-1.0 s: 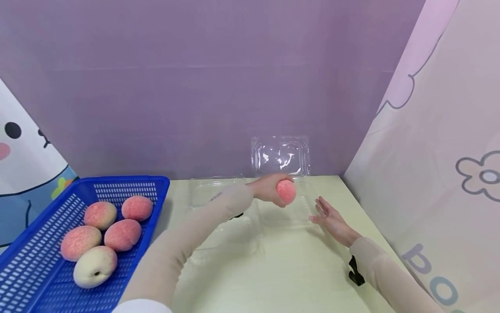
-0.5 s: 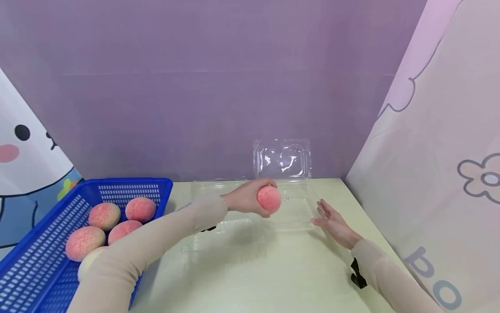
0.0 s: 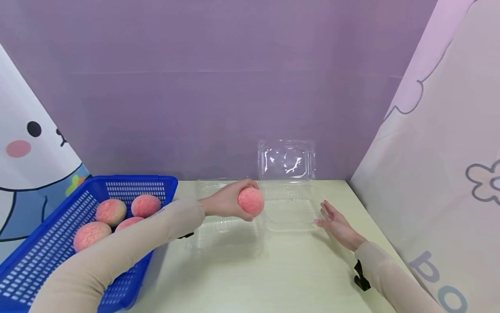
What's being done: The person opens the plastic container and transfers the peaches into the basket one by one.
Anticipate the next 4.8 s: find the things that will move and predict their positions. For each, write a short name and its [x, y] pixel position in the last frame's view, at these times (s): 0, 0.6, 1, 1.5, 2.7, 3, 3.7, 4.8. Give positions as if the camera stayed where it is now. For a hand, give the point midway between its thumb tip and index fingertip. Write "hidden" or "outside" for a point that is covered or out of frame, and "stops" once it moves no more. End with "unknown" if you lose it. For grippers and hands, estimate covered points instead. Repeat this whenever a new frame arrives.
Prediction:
pink peach: [251, 202] [214, 209] [185, 210] [149, 220] [70, 245] [61, 249] hidden [78, 268]
left hand: [254, 206] [219, 212] [191, 212] [157, 220] [76, 245] [66, 246] unknown

